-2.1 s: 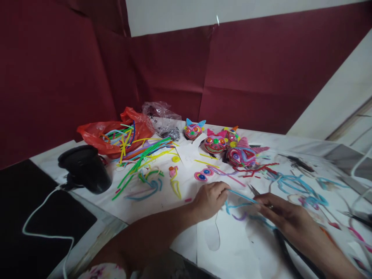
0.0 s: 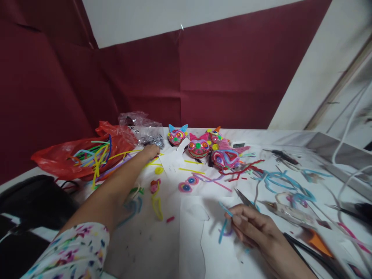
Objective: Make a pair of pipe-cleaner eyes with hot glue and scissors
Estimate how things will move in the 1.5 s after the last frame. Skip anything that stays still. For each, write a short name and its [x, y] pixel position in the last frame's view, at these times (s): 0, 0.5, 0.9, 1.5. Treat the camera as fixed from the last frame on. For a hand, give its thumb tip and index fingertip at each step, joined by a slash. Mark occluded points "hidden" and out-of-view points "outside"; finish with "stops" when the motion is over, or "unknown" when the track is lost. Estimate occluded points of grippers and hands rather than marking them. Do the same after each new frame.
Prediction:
light blue pipe cleaner: [227, 212] [223, 213] [223, 215] [225, 220]
small orange craft eye: hidden hidden [152, 151] [166, 168]
left hand: [162, 155]/[161, 152] [156, 158]/[157, 156] [157, 154]/[156, 153] [167, 166]/[165, 164]
right hand: [231, 213]/[228, 225] [228, 217]/[225, 231] [225, 219]/[225, 231] [227, 225]/[223, 233]

